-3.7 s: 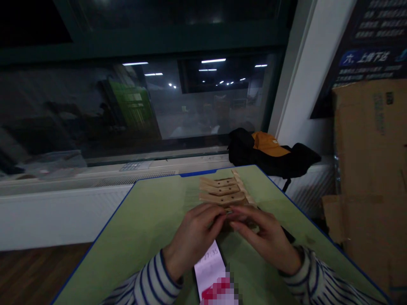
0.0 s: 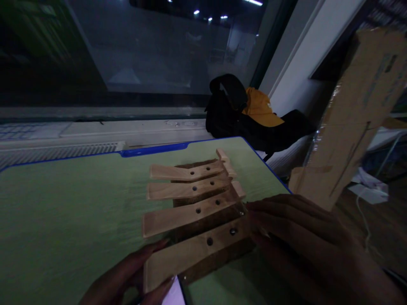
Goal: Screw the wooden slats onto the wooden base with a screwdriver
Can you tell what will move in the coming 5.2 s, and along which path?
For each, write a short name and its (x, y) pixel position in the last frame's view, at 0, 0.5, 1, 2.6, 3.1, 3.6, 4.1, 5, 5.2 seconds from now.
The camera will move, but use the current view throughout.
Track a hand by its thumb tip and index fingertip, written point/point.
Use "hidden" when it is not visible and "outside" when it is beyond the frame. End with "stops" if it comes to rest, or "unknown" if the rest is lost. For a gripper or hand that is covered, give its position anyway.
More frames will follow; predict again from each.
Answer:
black-handled screwdriver: hidden hidden hidden hidden (297, 215) (280, 208) (276, 208) (275, 211) (273, 212)
bent wooden slat with two holes: (198, 248) (199, 247) (204, 240) (203, 236) (204, 239) stops
right hand: (262, 233)/(248, 218) (273, 236)/(249, 222) (256, 229)/(242, 219) unknown

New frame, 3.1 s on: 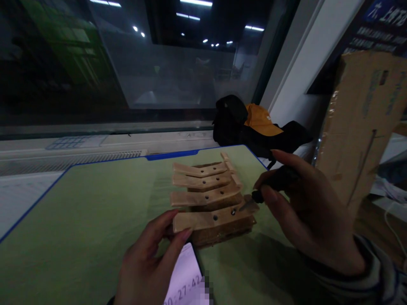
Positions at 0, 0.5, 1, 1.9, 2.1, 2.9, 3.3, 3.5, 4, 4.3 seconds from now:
black-handled screwdriver: (267, 187) (260, 186) (257, 187) (256, 188) stops
right hand: (264, 195)/(273, 153) (256, 194)/(264, 155) (253, 195)/(260, 157) (250, 198)/(258, 159) (249, 197)/(258, 157) (245, 197)/(254, 158) (244, 202)/(251, 159) (245, 203)/(251, 161) (244, 201)/(255, 162) (244, 200)/(261, 158)

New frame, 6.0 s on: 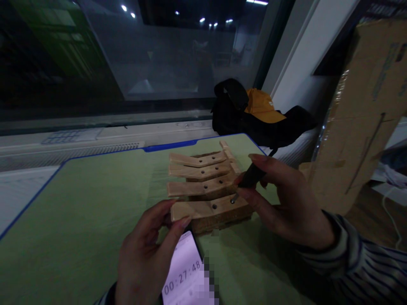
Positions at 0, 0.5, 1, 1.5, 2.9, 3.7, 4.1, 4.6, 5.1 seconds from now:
left hand: (185, 215)/(176, 202) (185, 215)/(176, 202) (185, 215)/(176, 202) (185, 215)/(175, 202) (186, 214)/(175, 202) (184, 215)/(178, 200) (182, 214)/(175, 200) (201, 233)/(210, 220) (227, 225)/(231, 211)

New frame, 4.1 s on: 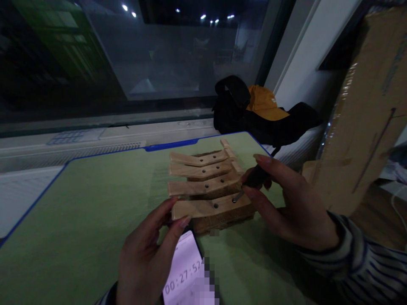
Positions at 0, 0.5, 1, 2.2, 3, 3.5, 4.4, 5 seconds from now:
black-handled screwdriver: (252, 180) (251, 183) (251, 181) (250, 189) (249, 186) (247, 185) (246, 188) (247, 190)
left hand: (183, 214)/(175, 200) (201, 233)/(210, 220) (228, 226)/(233, 211) (228, 217)/(231, 206) stops
right hand: (249, 194)/(255, 155) (248, 191)/(251, 158) (251, 194)/(254, 159) (251, 199)/(250, 171) (251, 199)/(254, 166) (251, 196)/(251, 168) (251, 199)/(250, 172) (247, 200)/(247, 174)

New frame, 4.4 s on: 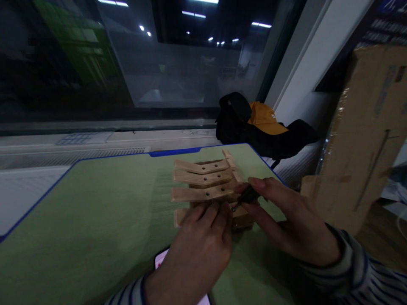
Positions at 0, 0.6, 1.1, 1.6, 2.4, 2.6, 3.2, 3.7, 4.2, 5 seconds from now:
left hand: (227, 226)/(230, 214) (226, 227)/(230, 214) (222, 227)/(229, 215) (218, 227)/(228, 215) (222, 229)/(233, 217) stops
right hand: (251, 208)/(250, 180) (247, 209)/(247, 183) (245, 210)/(249, 183) (248, 211)/(247, 189) (247, 210)/(246, 190) (247, 210)/(245, 192) (248, 212)/(244, 197) (245, 210)/(244, 194) (248, 212)/(244, 195) (246, 209)/(245, 188)

